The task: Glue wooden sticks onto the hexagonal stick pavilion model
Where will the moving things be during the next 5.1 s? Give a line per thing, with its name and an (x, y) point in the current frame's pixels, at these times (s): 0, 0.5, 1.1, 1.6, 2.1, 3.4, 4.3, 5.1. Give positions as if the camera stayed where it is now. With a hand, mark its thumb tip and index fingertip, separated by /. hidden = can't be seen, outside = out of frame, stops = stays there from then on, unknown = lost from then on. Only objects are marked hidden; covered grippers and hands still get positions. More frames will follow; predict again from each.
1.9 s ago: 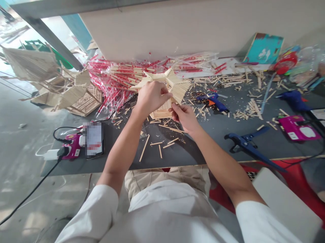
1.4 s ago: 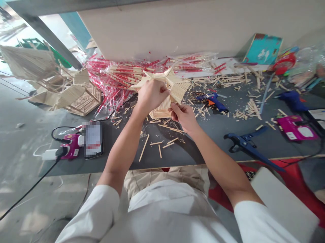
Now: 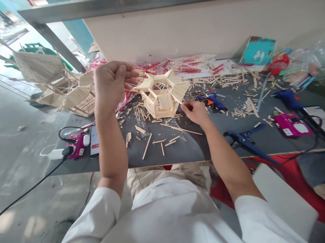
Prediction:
left hand: (134, 63)/(134, 67) (127, 59)/(133, 69) (134, 74)/(136, 79) (132, 82)/(133, 91) (136, 84)/(139, 91) (139, 94)/(140, 99) (129, 104)/(128, 108) (131, 92)/(130, 94)
right hand: (182, 106)/(182, 108) (176, 111)/(175, 110) (173, 113)/(173, 112) (176, 118)/(177, 118) (174, 130)/(176, 129) (175, 126)/(174, 124) (215, 100)/(216, 97) (208, 98)/(208, 98)

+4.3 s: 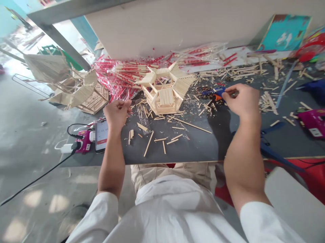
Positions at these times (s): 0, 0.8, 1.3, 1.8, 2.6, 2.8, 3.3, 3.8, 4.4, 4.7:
wooden chopstick: hidden hidden (75, 31) (155, 110) (168, 117) (175, 118) (222, 117) (203, 131) (198, 132) (197, 133)
wooden chopstick: hidden hidden (76, 31) (156, 109) (169, 118) (177, 119) (224, 120) (206, 135) (202, 136) (202, 136)
clear and red plastic chopstick wrapper: hidden hidden (72, 27) (157, 115) (164, 123) (166, 127) (97, 99) hidden hidden hidden
left hand: (130, 101)/(129, 105) (133, 89)/(133, 90) (92, 48)/(88, 43) (159, 116)/(162, 116) (165, 126)/(168, 129) (167, 128)/(168, 130) (105, 102)/(109, 102) unknown
right hand: (224, 95)/(225, 92) (216, 93)/(216, 93) (220, 87)/(220, 84) (177, 128)/(174, 97) (162, 118)/(166, 118) (177, 114)/(176, 116) (262, 90)/(247, 102) (223, 107)/(218, 113) (214, 110)/(210, 116) (215, 110)/(210, 115)

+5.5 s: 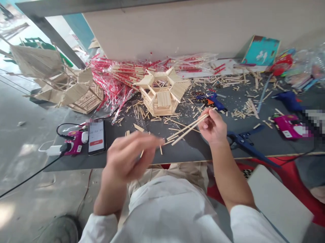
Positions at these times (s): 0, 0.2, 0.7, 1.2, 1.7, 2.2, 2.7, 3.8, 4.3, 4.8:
wooden chopstick: (190, 125) (186, 122) (194, 108) (171, 121) (160, 126) (159, 123) stops
wooden chopstick: (192, 128) (183, 125) (168, 123) (170, 122) stops
left hand: (152, 149)/(164, 145) (167, 128)/(169, 123) (156, 122)/(156, 121) (168, 117)/(176, 120) (163, 112)/(163, 118) (163, 110)/(163, 115) (164, 110)/(164, 115) stops
right hand: (209, 111)/(205, 113) (202, 113)/(199, 114) (207, 111)/(208, 110) (176, 133)/(181, 130) (172, 102)/(175, 101) (158, 93)/(157, 92) (157, 94)/(158, 93) (157, 92)/(159, 94) (156, 92)/(157, 93) (155, 95)/(156, 94)

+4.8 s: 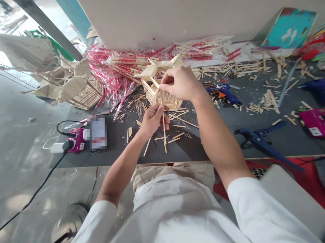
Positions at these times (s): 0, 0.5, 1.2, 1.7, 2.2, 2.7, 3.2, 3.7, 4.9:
wooden chopstick: (164, 120) (160, 121) (163, 121) (164, 126) (164, 125) (163, 125) (163, 108) (177, 117) (176, 118)
left hand: (167, 103)/(168, 111) (165, 100)/(166, 107) (166, 100)/(167, 106) (165, 104)/(167, 110) (169, 99)/(170, 99) (170, 98)/(171, 95) (163, 115)/(164, 120) (173, 122)/(172, 123) (172, 122)/(171, 124)
right hand: (158, 88)/(159, 87) (160, 88)/(160, 87) (162, 88)/(161, 87) (162, 88)/(160, 87) (163, 88)/(161, 87) (163, 88)/(161, 88) (181, 89)/(179, 87) (178, 119)/(179, 119) (178, 118)/(178, 120)

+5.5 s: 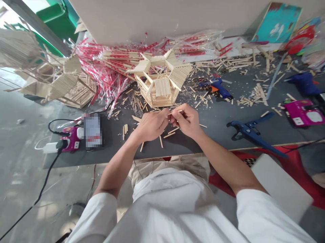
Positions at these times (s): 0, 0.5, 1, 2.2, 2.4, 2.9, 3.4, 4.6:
wooden chopstick: (170, 115) (169, 115) (169, 115) (172, 111) (177, 116) (167, 112) (167, 109) (170, 111)
left hand: (167, 117)/(168, 121) (166, 117)/(166, 121) (165, 117)/(167, 121) (172, 116)/(169, 125) (173, 121)/(174, 126) (160, 110)/(160, 112) (160, 112)/(159, 110) (167, 117)/(166, 115)
right hand: (173, 112)/(173, 115) (172, 113)/(172, 116) (172, 114)/(171, 116) (172, 113)/(171, 113) (179, 106)/(179, 109) (171, 112)/(169, 115) (172, 112)/(170, 113) (173, 115)/(171, 116)

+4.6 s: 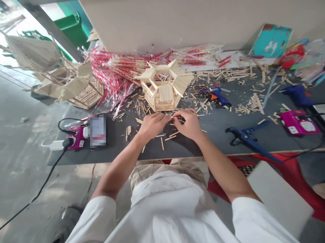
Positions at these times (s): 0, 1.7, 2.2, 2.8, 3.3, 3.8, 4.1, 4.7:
blue cutting pliers: (247, 138) (251, 139) (255, 146) (186, 132) (180, 130) (177, 128) (176, 127) (174, 127)
wooden chopstick: (173, 115) (174, 111) (174, 110) (181, 104) (178, 102) (181, 110) (183, 110) (184, 110)
left hand: (170, 120)/(169, 118) (160, 116)/(161, 116) (161, 116)/(161, 116) (161, 116)/(161, 115) (160, 115)/(160, 115) (164, 119)/(164, 118) stops
right hand: (175, 118)/(173, 119) (253, 147)/(259, 124) (255, 155)/(256, 144) (182, 136)/(179, 135) (176, 134)/(173, 128) (173, 133)/(171, 130) (172, 134)/(171, 134) (170, 137)/(169, 134)

